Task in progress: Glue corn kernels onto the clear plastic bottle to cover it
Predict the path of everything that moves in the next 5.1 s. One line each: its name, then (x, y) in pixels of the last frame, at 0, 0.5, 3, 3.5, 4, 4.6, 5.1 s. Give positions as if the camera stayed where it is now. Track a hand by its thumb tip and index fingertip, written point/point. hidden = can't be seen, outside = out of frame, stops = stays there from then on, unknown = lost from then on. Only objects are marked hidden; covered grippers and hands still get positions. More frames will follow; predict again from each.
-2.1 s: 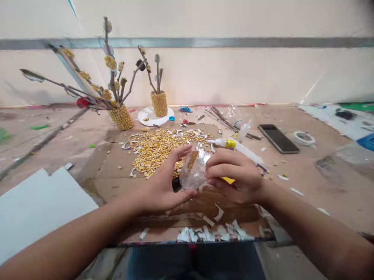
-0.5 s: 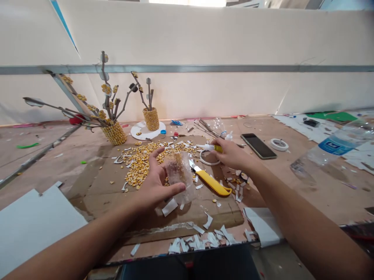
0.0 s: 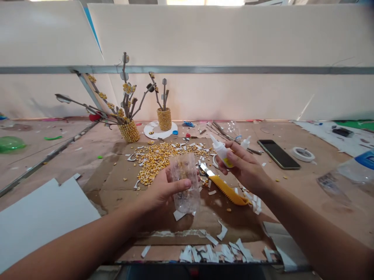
clear cut plastic bottle with corn kernels: (185, 184) (180, 179) (163, 176) (183, 183) (201, 189) (206, 191) (211, 203)
white glue bottle with yellow label: (224, 154) (215, 160) (224, 154) (236, 159) (253, 166) (253, 155) (248, 152)
left hand: (195, 183)/(195, 170) (173, 160)/(194, 172) (148, 150)/(188, 166) unknown
right hand: (226, 151)/(223, 151) (220, 159)/(214, 166) (209, 170)/(214, 165) unknown

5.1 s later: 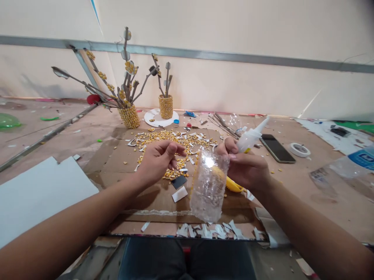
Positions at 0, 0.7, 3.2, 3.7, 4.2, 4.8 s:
clear cut plastic bottle with corn kernels: (209, 186) (196, 167) (201, 189) (203, 189) stops
white glue bottle with yellow label: (250, 138) (260, 160) hidden (239, 153) (237, 155) (235, 158)
left hand: (182, 142)/(184, 152) (209, 189)/(194, 146) (200, 189)/(196, 165) (200, 192)/(200, 163) (201, 195)/(201, 165) (199, 196)/(201, 165)
right hand: (228, 157)/(236, 154) (215, 163)/(232, 165) unknown

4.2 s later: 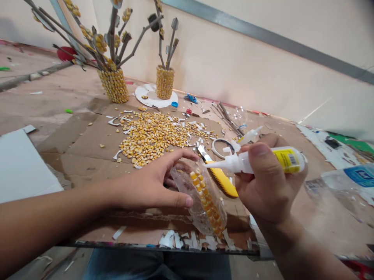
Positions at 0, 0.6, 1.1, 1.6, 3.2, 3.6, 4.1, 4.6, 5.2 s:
white glue bottle with yellow label: (263, 162) (261, 167) (259, 167) (263, 173) hidden (254, 148) (262, 154) (242, 164) (236, 171)
left hand: (198, 206)/(200, 163) (197, 207)/(200, 163) (196, 208)/(200, 164) (197, 207)/(200, 164) (196, 207)/(198, 164) (195, 207)/(197, 163) (194, 203)/(196, 163) (195, 207)/(200, 174) (196, 208)/(202, 169)
right hand: (251, 142)/(250, 161) (248, 149)/(244, 163) (244, 150)/(246, 161) (239, 157)/(246, 162) unknown

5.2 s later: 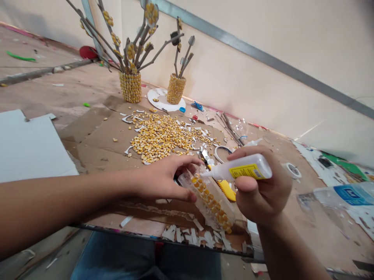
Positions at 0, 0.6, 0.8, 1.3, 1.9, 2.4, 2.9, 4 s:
white glue bottle with yellow label: (241, 169) (247, 166) (254, 164) (246, 163) (247, 156) (246, 156) (240, 162) (244, 162)
right hand: (238, 182)/(230, 162) (249, 168)/(236, 158) (259, 165)/(241, 155) (244, 160)/(235, 159) (248, 154)/(237, 150) (245, 157)/(230, 150) (231, 161)/(226, 159) (234, 159)/(230, 163)

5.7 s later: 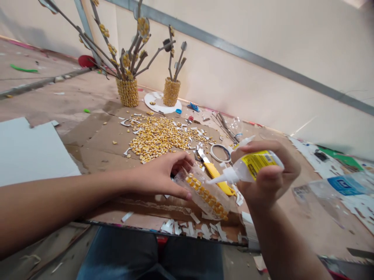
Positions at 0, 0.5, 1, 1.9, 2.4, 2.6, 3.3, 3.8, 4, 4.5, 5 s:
clear cut plastic bottle with corn kernels: (203, 193) (204, 194) (204, 193) (205, 192) (206, 193) (206, 193) (205, 193) (205, 185) stops
white glue bottle with yellow label: (250, 168) (242, 166) (252, 160) (238, 158) (233, 162) (233, 162) (233, 160) (234, 149) (237, 151) (229, 155) (231, 159)
left hand: (195, 203)/(195, 172) (195, 202)/(196, 173) (195, 202)/(196, 172) (196, 199)/(197, 172) (196, 199)/(196, 172) (196, 200)/(197, 172) (196, 198)/(196, 170) (196, 193)/(195, 166) stops
right hand: (266, 164)/(241, 153) (247, 188)/(237, 160) (248, 153)/(242, 150) (231, 148)/(233, 154) (227, 152)/(226, 154) (227, 152)/(226, 155) (230, 152)/(226, 148) (225, 148)/(226, 147) (236, 152)/(227, 147) (225, 157)/(220, 153) (225, 162)/(221, 156)

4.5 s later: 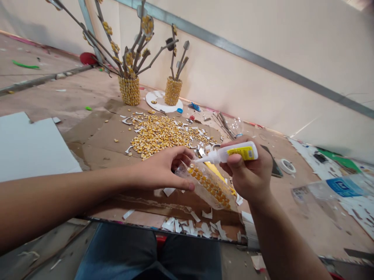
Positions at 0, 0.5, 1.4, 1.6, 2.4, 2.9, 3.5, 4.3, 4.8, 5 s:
clear cut plastic bottle with corn kernels: (206, 184) (207, 185) (207, 189) (207, 189) (208, 184) (207, 189) (206, 192) (206, 191) (203, 196) (202, 197)
white glue bottle with yellow label: (231, 154) (233, 158) (234, 163) (236, 163) (242, 164) (242, 166) (247, 170) (248, 171) (248, 176) (249, 177)
left hand: (197, 192)/(196, 164) (196, 193)/(197, 166) (197, 195)/(199, 167) (198, 195)/(199, 167) (197, 192)/(197, 162) (197, 194)/(200, 164) (197, 195)/(204, 162) (197, 193)/(204, 161) (194, 195)/(204, 163) (193, 197)/(205, 165)
right hand: (227, 156)/(222, 152) (227, 161)/(223, 155) (224, 166)/(226, 162) (226, 166)/(229, 164) (232, 166)/(233, 165) (230, 170)/(231, 162) (236, 178)/(234, 170) (237, 184)/(236, 168) (237, 186)/(236, 173) (239, 189)/(236, 176)

